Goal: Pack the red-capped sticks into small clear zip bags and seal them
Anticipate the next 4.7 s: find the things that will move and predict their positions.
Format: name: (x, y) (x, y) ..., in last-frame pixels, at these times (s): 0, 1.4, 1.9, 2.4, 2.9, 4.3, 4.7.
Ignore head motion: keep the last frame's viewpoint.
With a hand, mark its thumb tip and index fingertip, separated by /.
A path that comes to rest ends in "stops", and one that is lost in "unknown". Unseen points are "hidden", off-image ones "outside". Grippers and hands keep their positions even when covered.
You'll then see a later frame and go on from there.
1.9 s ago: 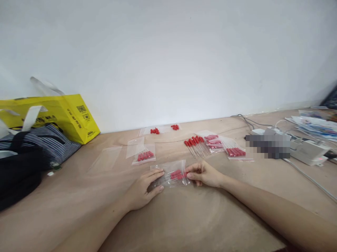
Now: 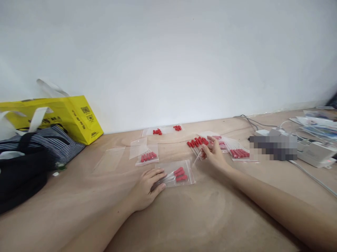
red-capped clear stick: (200, 155) (177, 168) (172, 168) (172, 168) (172, 169) (174, 171) hidden
red-capped clear stick: hidden hidden (202, 143) (202, 142) (197, 155) (184, 163) (178, 166)
right hand: (202, 145)/(206, 138) (182, 166)/(184, 170) (197, 140)/(200, 140) (199, 132)/(199, 134) (205, 145)/(206, 148) (192, 155)/(195, 156) (181, 165)/(180, 164)

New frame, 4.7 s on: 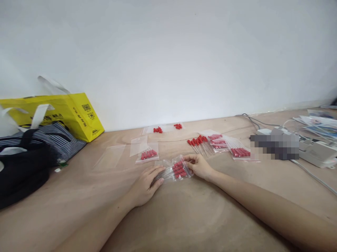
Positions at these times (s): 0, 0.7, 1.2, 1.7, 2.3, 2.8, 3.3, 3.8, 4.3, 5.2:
small clear zip bag: (175, 169) (176, 169) (181, 163) (176, 160) (175, 158) stops
left hand: (162, 179)/(166, 169) (163, 180)/(170, 173) (173, 169)/(176, 164) (168, 172)/(170, 175) (166, 167)/(169, 169) (173, 166)/(177, 166) (176, 166)/(179, 167) (178, 167)/(178, 168) (170, 165)/(172, 167) (168, 164)/(171, 165)
right hand: (181, 163)/(180, 163) (186, 163)/(184, 152) (197, 164)/(196, 166) (195, 171)/(188, 171) (189, 167)/(187, 166) (187, 165)/(190, 169) (184, 166)/(183, 168) (183, 166)/(182, 168) (185, 165)/(182, 165) (185, 165)/(184, 167)

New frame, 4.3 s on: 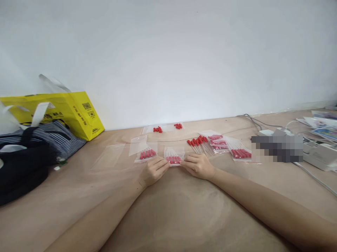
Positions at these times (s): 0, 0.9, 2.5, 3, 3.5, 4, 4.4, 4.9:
small clear zip bag: (174, 156) (175, 156) (139, 140) (134, 152) stops
small clear zip bag: (138, 144) (138, 144) (138, 144) (138, 144) (150, 154) (164, 166) (168, 170) (166, 173)
left hand: (168, 166)/(171, 167) (167, 164)/(169, 165) (133, 140)/(135, 141) (124, 146)/(123, 145) unknown
right hand: (184, 165)/(181, 165) (184, 165)/(183, 168) (189, 167)/(183, 166) (188, 167)/(183, 166) (188, 168)/(183, 167) (188, 167)/(183, 166) (190, 171)/(186, 171) (191, 185)/(180, 178)

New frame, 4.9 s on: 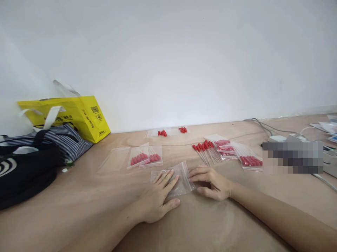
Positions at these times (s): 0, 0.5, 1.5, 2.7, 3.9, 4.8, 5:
red-capped clear stick: hidden hidden (203, 151) (196, 163) (173, 183) stops
red-capped clear stick: hidden (198, 152) (198, 152) (198, 152) (187, 169) (194, 167) (209, 158)
left hand: (180, 202)/(179, 177) (178, 197)/(175, 174) (172, 189)/(172, 171) (173, 191)/(170, 170) (170, 188)/(174, 173) stops
right hand: (199, 193)/(186, 185) (197, 213)/(178, 184) (198, 150)/(200, 151) (199, 158)/(202, 155) (192, 163)/(191, 162) (196, 167)/(188, 158) (205, 156)/(202, 144)

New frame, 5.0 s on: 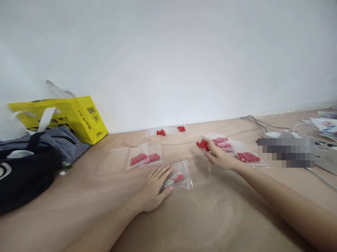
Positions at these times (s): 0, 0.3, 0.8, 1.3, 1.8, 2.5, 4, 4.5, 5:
red-capped clear stick: (207, 155) (200, 160) (186, 170) (175, 173) (174, 176) (174, 176) hidden hidden hidden
red-capped clear stick: hidden hidden hidden hidden (205, 147) (205, 149) (180, 177) (174, 174) hidden
left hand: (172, 187)/(172, 171) (167, 181)/(169, 167) (170, 186)/(171, 169) (171, 184)/(172, 169) (169, 185)/(174, 175) (169, 185)/(174, 175) (172, 187)/(174, 173) (170, 183)/(174, 171) (169, 183)/(174, 171)
right hand: (204, 154)/(201, 143) (203, 153)/(207, 148) (195, 165)/(195, 164) (182, 176)/(184, 175) (202, 148)/(204, 147) (200, 146)/(203, 147) (187, 181)/(192, 181) (196, 160)/(196, 163) unknown

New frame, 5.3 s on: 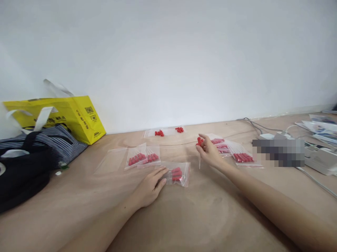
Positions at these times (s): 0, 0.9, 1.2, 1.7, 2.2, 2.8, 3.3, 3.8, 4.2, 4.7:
red-capped clear stick: (200, 153) (187, 163) (176, 170) (174, 170) hidden hidden hidden hidden hidden hidden
red-capped clear stick: hidden (203, 152) (203, 152) (203, 152) (202, 150) (198, 148) (199, 157) (197, 160) (196, 161) (184, 171)
right hand: (199, 147)/(199, 137) (189, 163)/(194, 162) (186, 169)/(184, 167) (182, 167)/(183, 171) (197, 155)/(198, 152) (200, 155)/(199, 141) (200, 151)/(202, 154) (195, 157)/(201, 151) (197, 156)/(200, 153) (187, 172)/(188, 171)

